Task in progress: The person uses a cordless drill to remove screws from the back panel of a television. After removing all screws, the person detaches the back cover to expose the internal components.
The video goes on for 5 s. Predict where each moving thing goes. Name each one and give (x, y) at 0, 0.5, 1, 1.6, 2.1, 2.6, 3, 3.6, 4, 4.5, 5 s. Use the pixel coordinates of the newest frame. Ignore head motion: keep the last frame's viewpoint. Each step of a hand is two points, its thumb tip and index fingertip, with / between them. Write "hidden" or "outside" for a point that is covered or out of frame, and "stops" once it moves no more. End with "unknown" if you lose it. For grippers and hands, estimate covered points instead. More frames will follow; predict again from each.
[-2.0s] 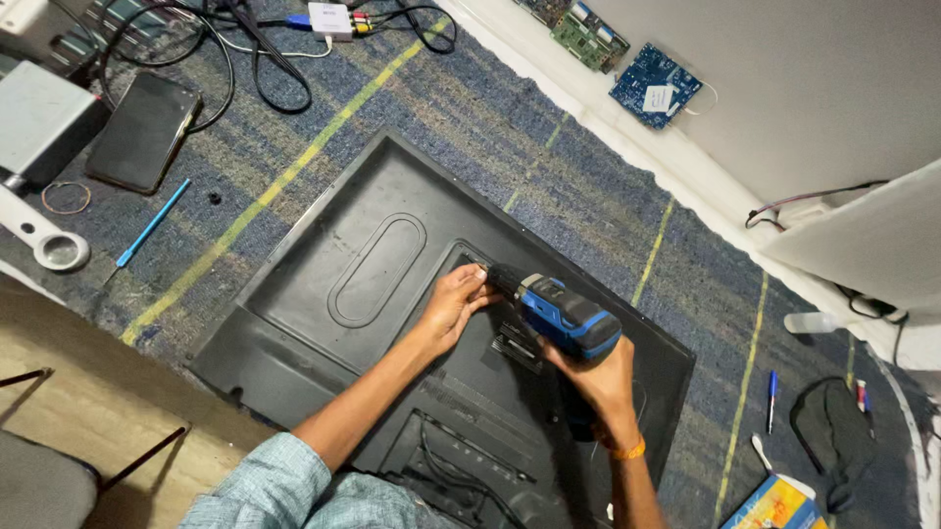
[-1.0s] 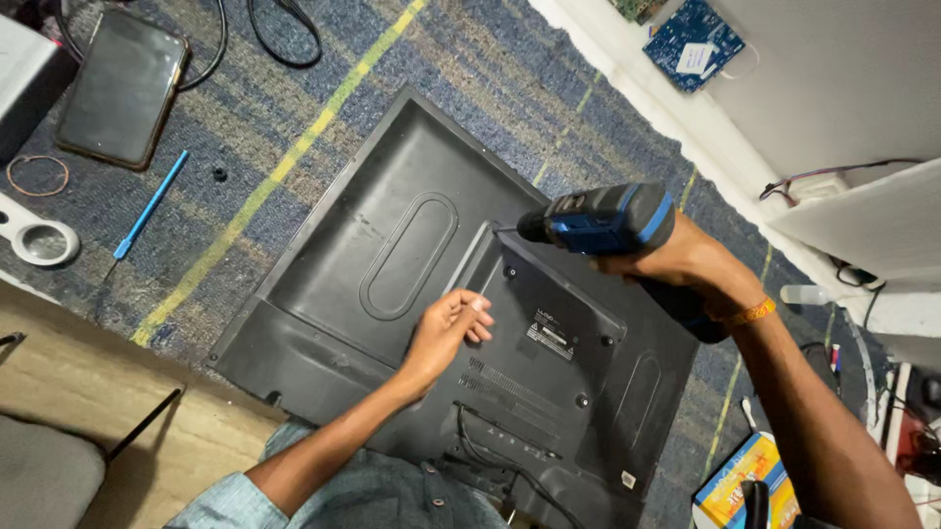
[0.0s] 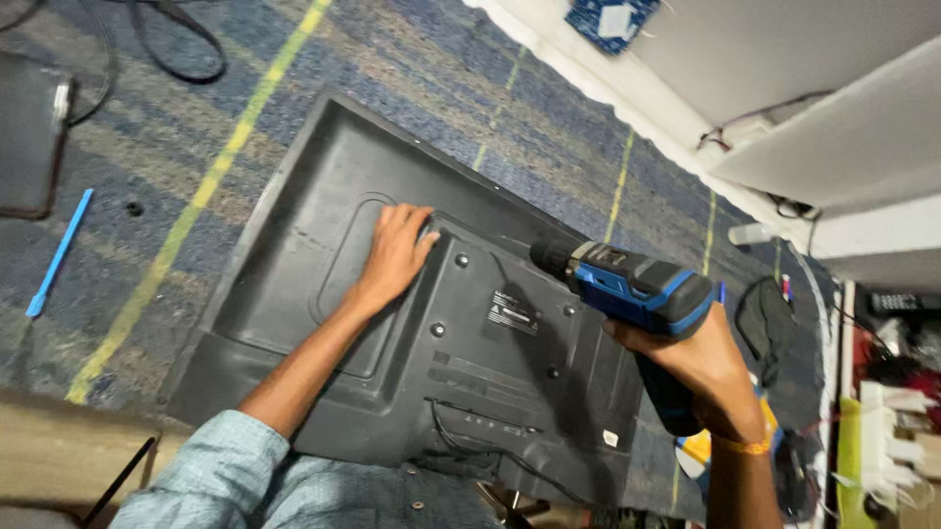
blue and black cordless drill: (641, 292) (637, 324) (629, 327) (618, 315) (618, 284) (647, 277) (652, 305) (625, 345) (646, 280) (636, 261) (654, 287)
left hand: (436, 235)/(430, 210) (488, 255)/(465, 231) (494, 235)/(465, 226) (488, 230)/(469, 222) (486, 225)/(470, 219) (486, 223)/(471, 218) stops
right hand: (615, 332)/(631, 301) (611, 353)/(625, 332) (604, 353)/(620, 330) (615, 346)/(619, 287) (621, 319)/(604, 259) (627, 314)/(626, 304) (628, 334)/(634, 320) (597, 367)/(616, 334) (625, 316)/(630, 299) (628, 301)/(623, 287) (645, 325)/(643, 292)

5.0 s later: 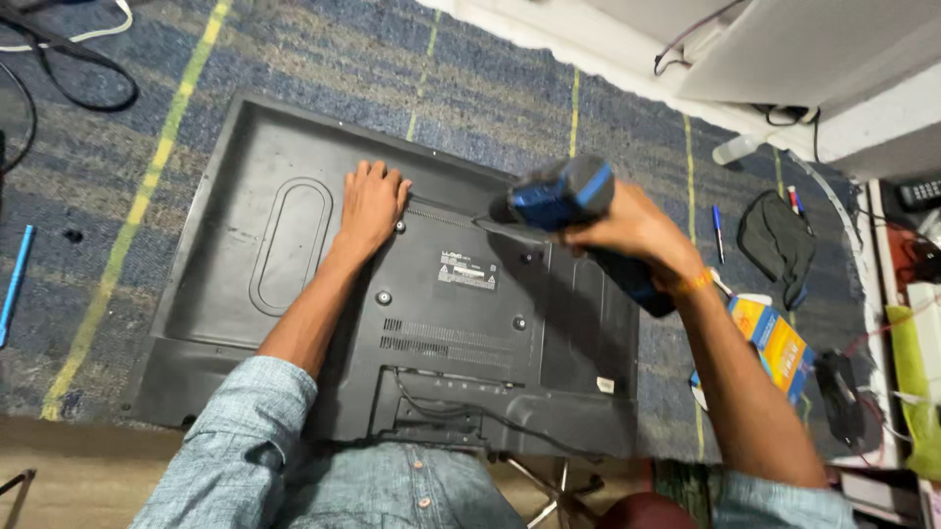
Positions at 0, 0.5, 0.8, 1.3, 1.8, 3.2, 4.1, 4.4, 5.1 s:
blue and black cordless drill: (566, 200) (677, 297) (653, 297) (656, 272) (650, 221) (650, 386) (652, 381) (662, 337) (656, 318)
left hand: (409, 184)/(397, 184) (431, 194)/(403, 192) (494, 229)/(471, 214) (503, 229)/(485, 219) (503, 227)/(487, 219) (531, 240)/(536, 229) (539, 221)/(543, 227) (538, 223)/(535, 226) (500, 279)/(513, 285)
right hand: (566, 241)/(559, 209) (656, 332)/(672, 292) (635, 329)/(647, 299) (639, 309)/(651, 270) (646, 262)/(641, 251) (627, 411)/(644, 372) (633, 410)/(649, 356) (644, 371)/(641, 319) (646, 358)/(641, 319)

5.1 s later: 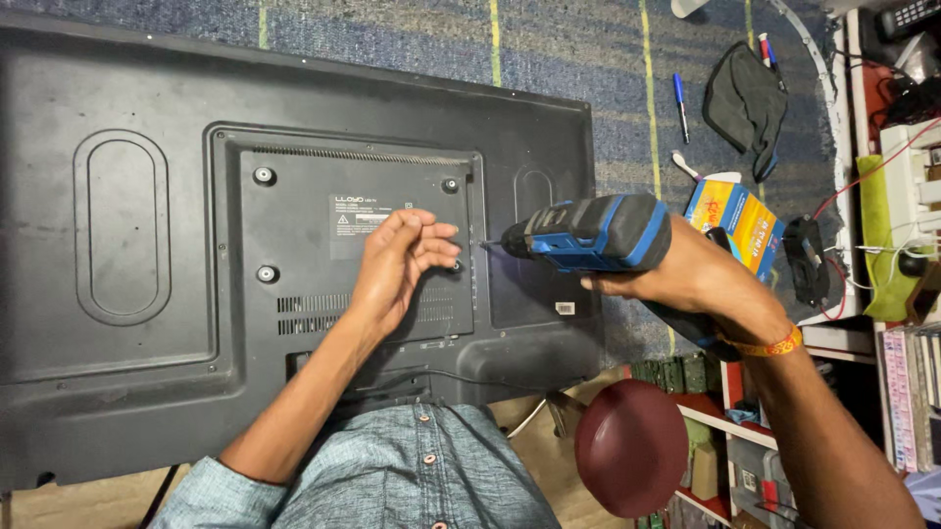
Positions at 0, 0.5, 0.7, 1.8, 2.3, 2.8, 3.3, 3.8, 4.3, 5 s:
blue and black cordless drill: (600, 238) (597, 248) (620, 292) (626, 457) (632, 454) (638, 450) (642, 370) (650, 358) (749, 406) (737, 385)
left hand: (413, 216)/(431, 220) (422, 260)/(441, 249) (436, 268)/(453, 266) (439, 248)/(459, 243) (436, 255)/(458, 253) (434, 262)/(456, 262) (443, 307)/(460, 291) (467, 338)/(487, 343) (514, 322)/(527, 335) (531, 344)/(535, 337)
right hand: (590, 289)/(583, 241) (589, 301)/(582, 252) (612, 342)/(613, 262) (592, 483)/(611, 438) (600, 486)/(614, 436) (605, 474)/(612, 447) (644, 412)/(613, 332) (647, 408)/(631, 332) (725, 443)/(729, 369) (723, 417)/(721, 352)

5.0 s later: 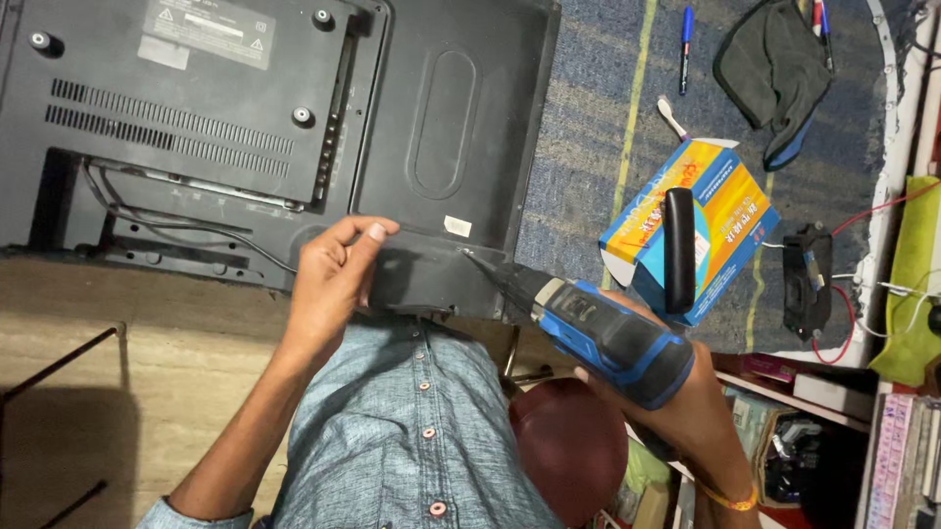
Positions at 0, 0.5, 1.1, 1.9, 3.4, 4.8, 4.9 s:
blue and black cordless drill: (610, 341) (624, 334) (621, 328) (617, 228) (635, 380) (650, 271) (649, 273)
left hand: (379, 231)/(397, 232) (448, 363)/(415, 367) (443, 327)/(434, 341) (439, 300)/(459, 314) (419, 197)/(438, 185) (412, 226)/(436, 218) (414, 229)/(441, 224)
right hand: (581, 375)/(605, 299) (592, 374)/(606, 294) (590, 365)/(605, 285) (607, 290)/(597, 241) (602, 416)/(629, 356) (637, 315)/(626, 265) (632, 321)/(633, 280)

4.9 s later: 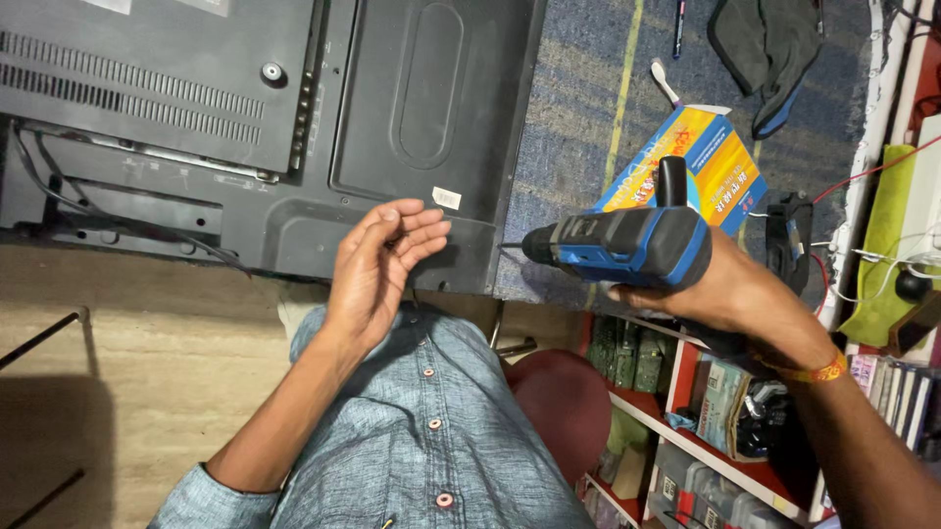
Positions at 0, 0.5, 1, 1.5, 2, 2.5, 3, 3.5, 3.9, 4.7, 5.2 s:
blue and black cordless drill: (629, 250) (621, 275) (681, 346) (581, 364) (557, 313) (569, 303) (571, 287) (589, 351) (572, 432) outside hidden
left hand: (389, 213)/(418, 208) (419, 219)/(442, 222) (386, 226)/(411, 227) (285, 247)/(307, 241) (269, 320)/(290, 305) (298, 381)/(316, 367) (330, 377)/(349, 365) (412, 333)/(429, 328) (397, 306)/(419, 303) (118, 345)/(148, 333) outside
right hand: (614, 298)/(614, 258) (599, 314)/(600, 246) (656, 387)/(667, 303) (585, 400)/(564, 316) (562, 372)/(548, 302) (573, 361)/(558, 298) (571, 348)/(569, 307) (581, 405)/(558, 335) (562, 490)/(540, 411) outside outside

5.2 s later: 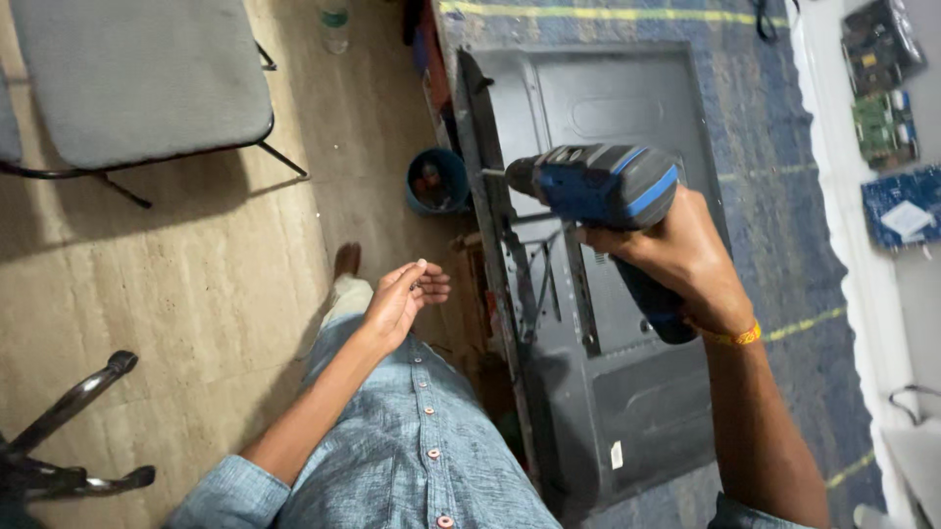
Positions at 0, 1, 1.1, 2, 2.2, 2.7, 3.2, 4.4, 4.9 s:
blue and black cordless drill: (606, 191) outside outside (563, 4) outside outside outside outside outside
left hand: (421, 263)/(437, 271) (415, 59)/(431, 75) (413, 62)/(429, 77) (464, 59)/(464, 76) (461, 60)/(461, 76) (442, 63)/(449, 80) (433, 22)/(449, 38) outside (457, 12)/(462, 20)
right hand: (584, 235)/(597, 189) (575, 3)/outside (587, 14)/(601, 0) (548, 30)/(560, 26) (541, 13)/(555, 3) outside outside (536, 0)/outside outside

